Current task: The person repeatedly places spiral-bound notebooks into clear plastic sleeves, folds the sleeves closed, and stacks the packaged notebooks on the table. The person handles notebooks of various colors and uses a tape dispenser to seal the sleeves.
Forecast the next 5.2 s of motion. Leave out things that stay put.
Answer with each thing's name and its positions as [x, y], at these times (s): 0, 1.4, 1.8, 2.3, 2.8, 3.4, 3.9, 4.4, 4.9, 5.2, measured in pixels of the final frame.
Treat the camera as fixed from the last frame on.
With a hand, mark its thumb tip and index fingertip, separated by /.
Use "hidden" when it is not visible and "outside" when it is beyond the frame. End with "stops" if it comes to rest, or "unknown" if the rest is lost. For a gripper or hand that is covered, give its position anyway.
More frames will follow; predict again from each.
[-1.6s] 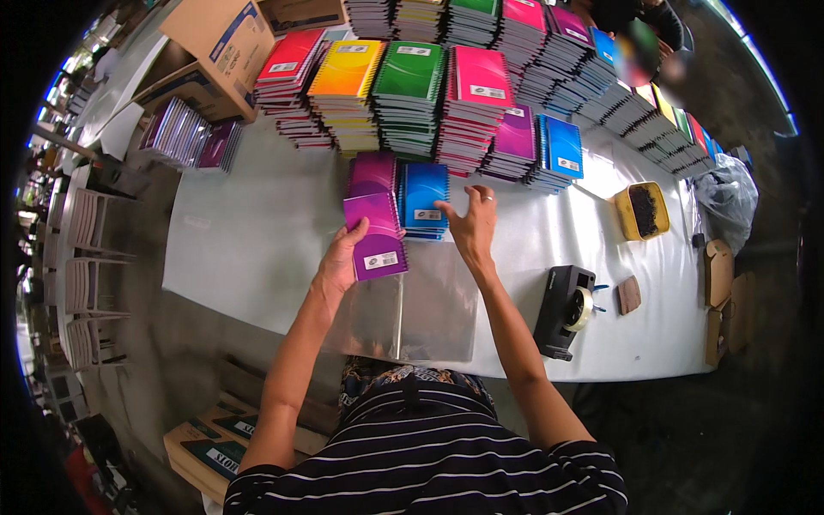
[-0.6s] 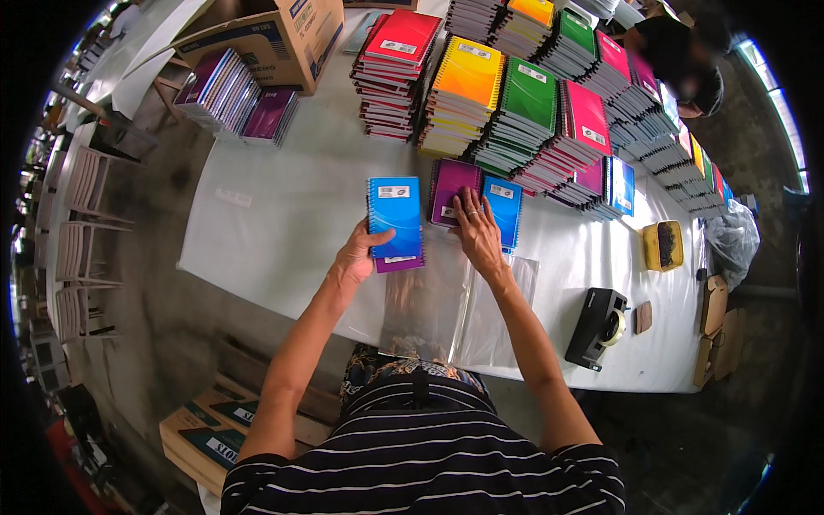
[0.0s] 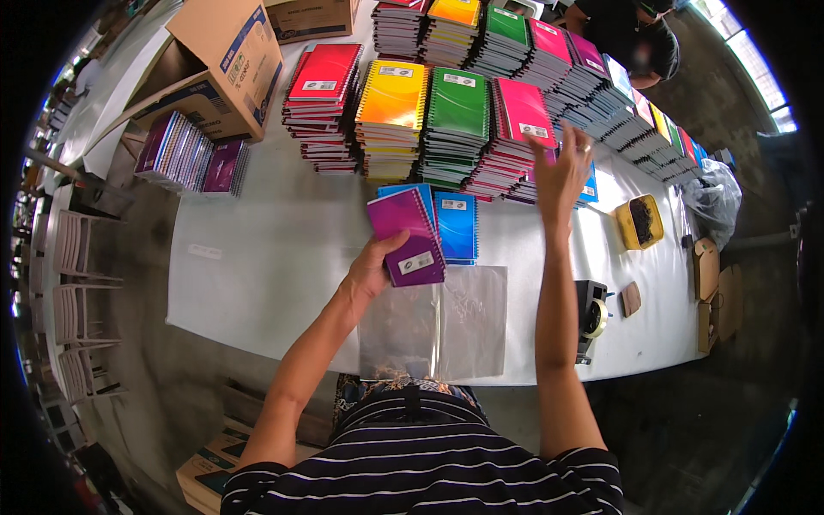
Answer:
bundle of spiral notebooks: [408, 236] [382, 225] [352, 209] [324, 204] [328, 197] [346, 216] [346, 242] [397, 252] [403, 256] [403, 257]
pink spiral notebook: [525, 112] [352, 194] [319, 190] hidden hidden hidden hidden hidden hidden hidden
green spiral notebook: [458, 103] [378, 219] [357, 204] [356, 222] [358, 217] hidden hidden hidden hidden hidden
yellow spiral notebook: [393, 94] [393, 94] [397, 95] [319, 197] [324, 190] hidden hidden hidden hidden hidden
red spiral notebook: [324, 72] [324, 72] [324, 72] [324, 72] [324, 72] [341, 211] [344, 240] hidden hidden hidden
magenta spiral notebook: hidden hidden [396, 216] [396, 216] [396, 216] [396, 216] [408, 208] [398, 253] [404, 258] [403, 258]
blue spiral notebook: [456, 225] [456, 225] [456, 225] [456, 225] [456, 225] [456, 225] [456, 225] [464, 224] [463, 224] [485, 221]
left hand: [409, 228]/[420, 221] [340, 215]/[375, 214] [326, 205]/[352, 197] [292, 203]/[320, 190] [299, 196]/[324, 184] [320, 219]/[342, 208] [324, 244]/[338, 231] [366, 242]/[388, 237] [376, 248]/[393, 241] [376, 247]/[395, 241]
right hand: [527, 153]/[545, 142] [387, 180]/[374, 170] [408, 125]/[397, 108] [316, 126]/[315, 105] [328, 129]/[314, 107] [377, 247]/[358, 231] [427, 251]/[414, 229] [469, 240]/[490, 243] [466, 241]/[489, 240] [498, 235]/[507, 228]

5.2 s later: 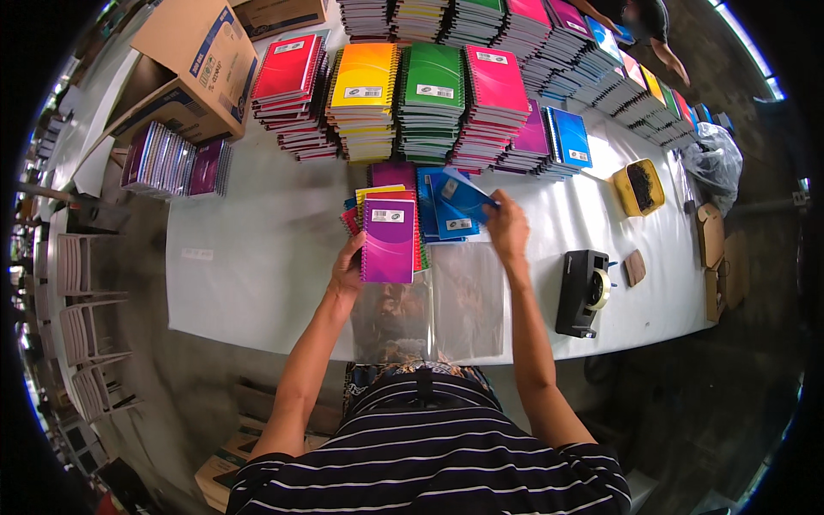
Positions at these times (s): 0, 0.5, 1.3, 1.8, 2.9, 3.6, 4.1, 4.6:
bundle of spiral notebooks: [388, 238] [454, 272] [454, 298] [446, 291] [444, 296] [428, 296] [434, 290] [426, 291]
blue spiral notebook: [469, 193] [469, 270] [500, 305] hidden hidden hidden hidden hidden
blue spiral notebook: [570, 138] [570, 138] [446, 302] [436, 260] hidden [427, 295] [434, 289] [426, 291]
left hand: [359, 232]/[379, 223] [423, 262]/[441, 254] [414, 280]/[451, 275] [435, 324]/[408, 246] [428, 318]/[416, 278] [415, 291]/[412, 283] [409, 289]/[405, 276] [384, 309]/[385, 287]
right hand: [484, 206]/[492, 199] [539, 157]/[539, 147] [485, 263]/[503, 213] [438, 326]/[462, 273] [444, 319]/[461, 277] [432, 294]/[451, 290] [452, 286]/[465, 286] [497, 313]/[508, 311]

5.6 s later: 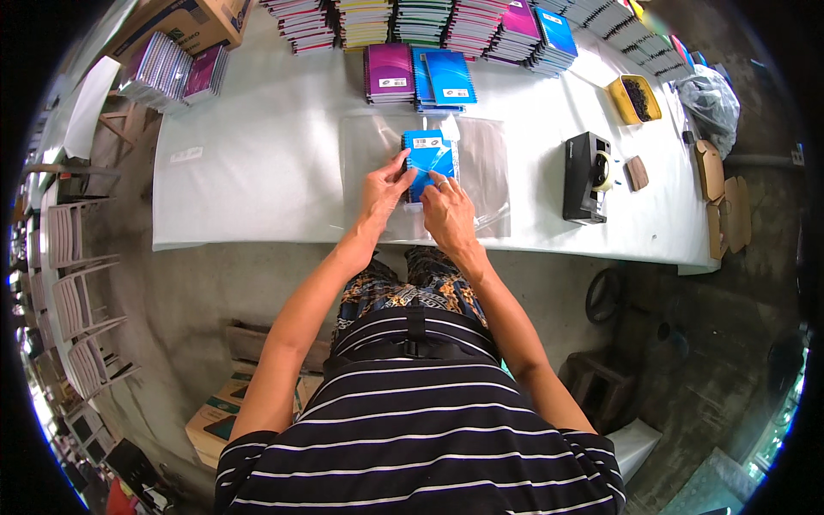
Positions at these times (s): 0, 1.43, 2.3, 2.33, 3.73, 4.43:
clear plastic sleeve: [422, 174] [423, 174] [420, 172] [420, 172] [431, 159] [434, 160]
left hand: [417, 174]/[407, 152] [425, 181]/[409, 153] [364, 201]/[352, 178] [361, 206]/[353, 182] [422, 162]/[440, 166] [429, 163]/[453, 161]
right hand: [423, 202]/[427, 196] [475, 195]/[457, 181] [449, 189]/[426, 176] [448, 189]/[426, 176] [423, 182]/[425, 180] [463, 209]/[426, 180]

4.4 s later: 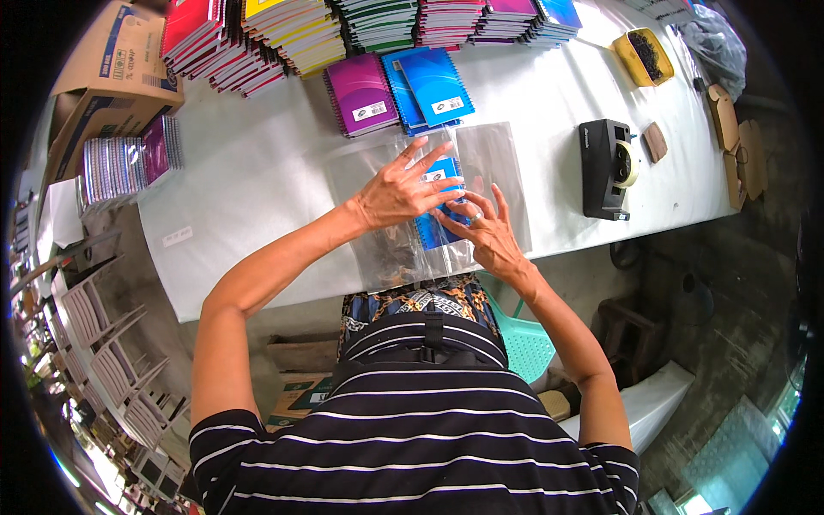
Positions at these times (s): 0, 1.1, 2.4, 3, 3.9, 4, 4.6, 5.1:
bundle of spiral notebooks: [442, 202] [431, 200] [438, 199] [441, 199] [451, 190] [458, 194] [457, 197] [465, 203]
clear plastic sleeve: [442, 206] [433, 206] [440, 205] [442, 205] [452, 193] [458, 197] [457, 201] [464, 206]
left hand: [436, 199]/[461, 192] [424, 188]/[478, 135] [435, 181]/[471, 123] [445, 178]/[459, 110] [436, 224]/[414, 177] [434, 224]/[405, 178] [434, 234]/[432, 203] [456, 208]/[389, 154]
right hand: [480, 233]/[436, 214] [619, 202]/[614, 207] [443, 203]/[454, 191] [444, 207]/[474, 188] [457, 219]/[470, 161] [472, 224]/[493, 164] [472, 236]/[474, 194] [520, 200]/[488, 191]

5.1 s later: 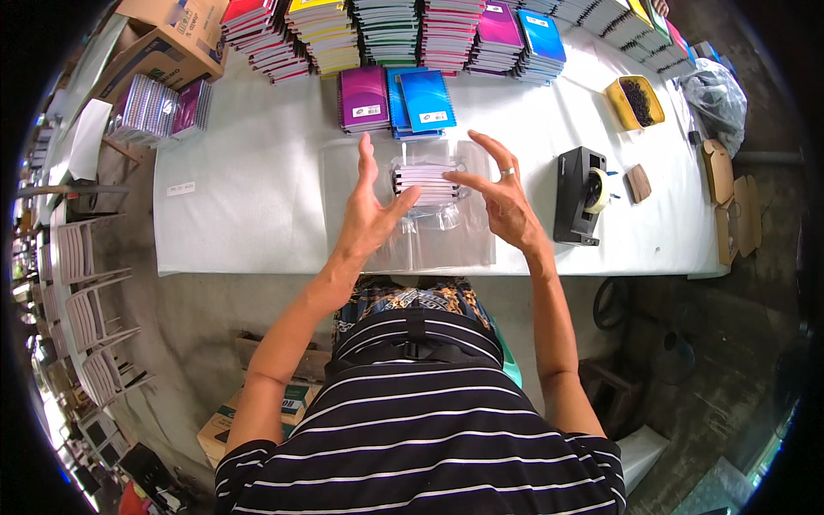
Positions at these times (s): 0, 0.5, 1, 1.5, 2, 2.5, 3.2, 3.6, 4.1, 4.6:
left hand: [416, 185]/[371, 139] [392, 169]/[381, 137] [395, 224]/[396, 194] [409, 219]/[414, 182] [408, 215]/[417, 186] [411, 214]/[416, 183] [415, 197]/[421, 178] [417, 181]/[424, 164] [407, 212]/[428, 171] [399, 206]/[430, 171]
right hand: [481, 198]/[448, 178] [478, 192]/[470, 199] [457, 222]/[459, 186] [437, 226]/[439, 188] [434, 220]/[437, 191] [429, 218]/[433, 192] [434, 196]/[443, 187] [438, 182]/[439, 167] [444, 185]/[429, 172] [592, 230]/[592, 237]

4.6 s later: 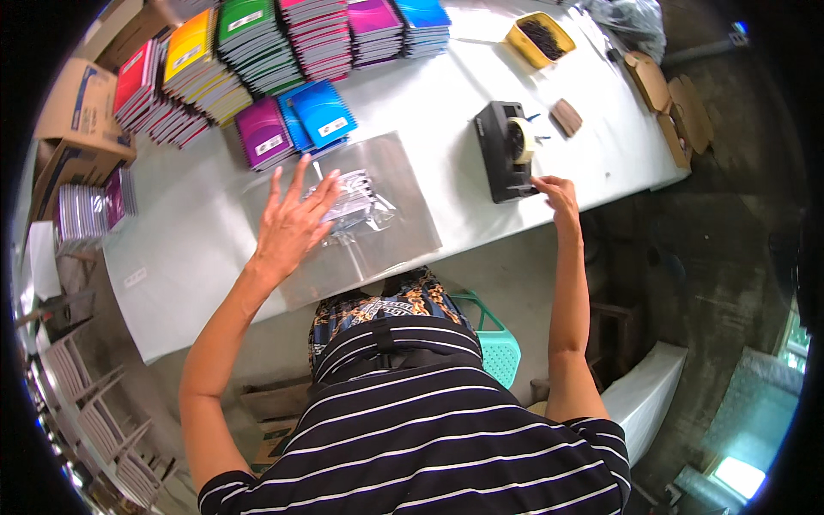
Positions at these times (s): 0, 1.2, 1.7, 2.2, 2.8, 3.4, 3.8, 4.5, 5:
bundle of spiral notebooks: [345, 200] [350, 196] [352, 195] [355, 190] [351, 181] [360, 183] [357, 181] [358, 176] [358, 174]
clear plastic sleeve: [348, 202] [351, 199] [353, 197] [357, 187] [351, 181] [360, 186] [357, 184] stops
left hand: [325, 226]/[341, 183] [336, 224]/[344, 182] [373, 208]/[364, 138] [313, 221]/[297, 164] [310, 165]/[306, 129] [346, 222]/[345, 193] [340, 218]/[338, 188] [346, 205]/[345, 175] [347, 202]/[350, 178]
right hand: [532, 180]/[534, 187] [354, 213]/[361, 229] [357, 219]/[373, 231] [362, 207]/[364, 179] [396, 180]/[405, 189] [376, 211]/[383, 202] [368, 222]/[374, 205] [376, 211]/[371, 176] [375, 200]/[367, 174]

